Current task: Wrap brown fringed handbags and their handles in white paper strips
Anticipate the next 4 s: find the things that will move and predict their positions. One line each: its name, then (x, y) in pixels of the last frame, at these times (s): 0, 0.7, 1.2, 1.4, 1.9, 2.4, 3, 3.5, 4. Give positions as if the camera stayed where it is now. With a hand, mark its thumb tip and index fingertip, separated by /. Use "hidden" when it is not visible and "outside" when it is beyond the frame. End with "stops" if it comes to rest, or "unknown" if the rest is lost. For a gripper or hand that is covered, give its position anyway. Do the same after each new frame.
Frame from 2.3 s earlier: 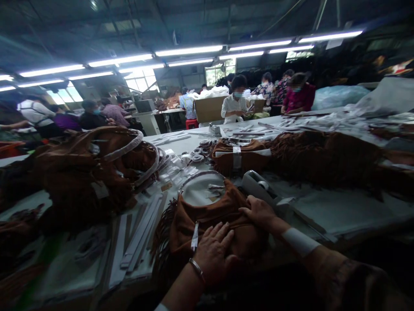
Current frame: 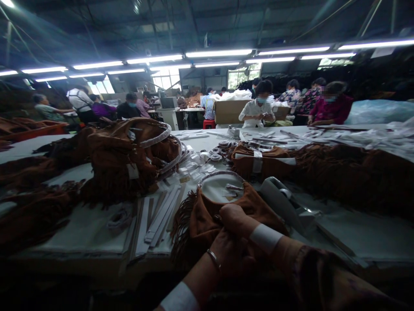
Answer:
brown fringed handbag: (223, 228) (225, 225) (231, 225) (229, 224) (229, 224) (229, 225) (230, 224) (230, 226) (229, 229)
left hand: (257, 265)/(255, 234) (251, 260)/(253, 235) (250, 257)/(254, 234) (249, 257)/(253, 233) (250, 258)/(253, 234) (249, 258)/(253, 234) (246, 255)/(253, 234) (251, 260)/(254, 235) (259, 268)/(255, 238)
right hand: (221, 217)/(223, 219) (227, 212)/(225, 204) (261, 195)/(255, 195) (263, 196)/(263, 198) (258, 200)/(258, 197) (256, 188)/(260, 194) (265, 212)/(269, 212) (270, 212)/(270, 208) (247, 215)/(247, 201)

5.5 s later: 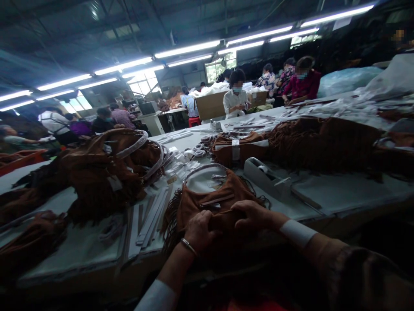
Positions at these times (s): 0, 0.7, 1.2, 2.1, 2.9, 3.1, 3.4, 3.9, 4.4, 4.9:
left hand: (219, 232)/(211, 221) (225, 220)/(218, 217) (220, 215)/(214, 215) (208, 217)/(204, 217) (241, 243)/(242, 216) (239, 243)/(242, 216) (240, 243)/(242, 215) (240, 242)/(241, 216) (238, 239)/(241, 216) (237, 239)/(241, 216)
right hand: (236, 226)/(232, 213) (234, 215)/(241, 212) (246, 209)/(246, 206) (241, 210)/(248, 213) (253, 203)/(257, 198) (251, 202)/(255, 199) (255, 199)/(257, 200) (256, 200)/(256, 198) (247, 192)/(255, 195) (249, 192)/(251, 191)

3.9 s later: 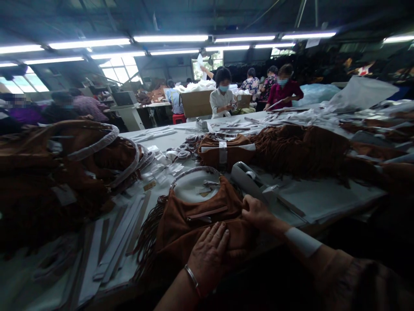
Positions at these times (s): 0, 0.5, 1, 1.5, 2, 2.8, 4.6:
left hand: (229, 265)/(231, 233) (226, 261)/(230, 233) (226, 262)/(230, 233) (225, 262)/(230, 232) (222, 260)/(229, 231) (234, 269)/(230, 233) (200, 255)/(190, 235)
right hand: (245, 211)/(245, 209) (236, 203)/(243, 205) (238, 202)/(239, 200) (213, 198)/(218, 184) (203, 198)/(212, 179) (216, 219)/(215, 201) (194, 220)/(198, 218)

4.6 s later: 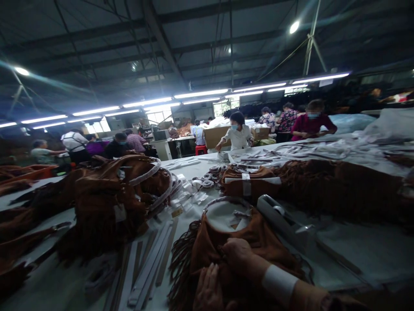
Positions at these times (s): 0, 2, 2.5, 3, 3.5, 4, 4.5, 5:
brown fringed handbag: (233, 259) hidden (216, 236) (235, 259) (237, 264) (240, 260) stops
long folded white paper strip: hidden hidden hidden (213, 221) (233, 247) (240, 259) (243, 261) (243, 259)

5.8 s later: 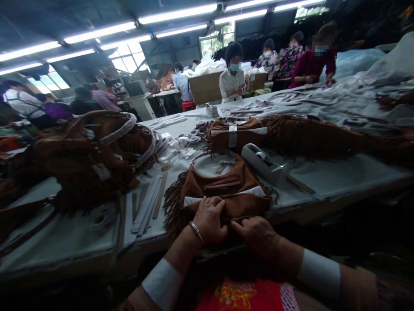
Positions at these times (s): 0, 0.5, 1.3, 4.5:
brown fringed handbag: (223, 194) (223, 193) (220, 193) (214, 193)
left hand: (228, 227)/(227, 203) (224, 226)/(228, 204) (227, 227)/(227, 203) (224, 209)/(228, 198)
right hand: (242, 232)/(233, 226) (244, 230)/(243, 230) (242, 218)/(231, 212) (278, 177)/(279, 172)

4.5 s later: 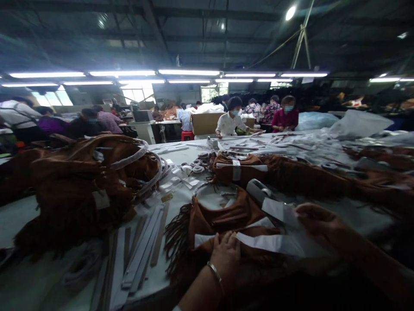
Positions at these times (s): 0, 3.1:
long folded white paper strip: (238, 240) (236, 230)

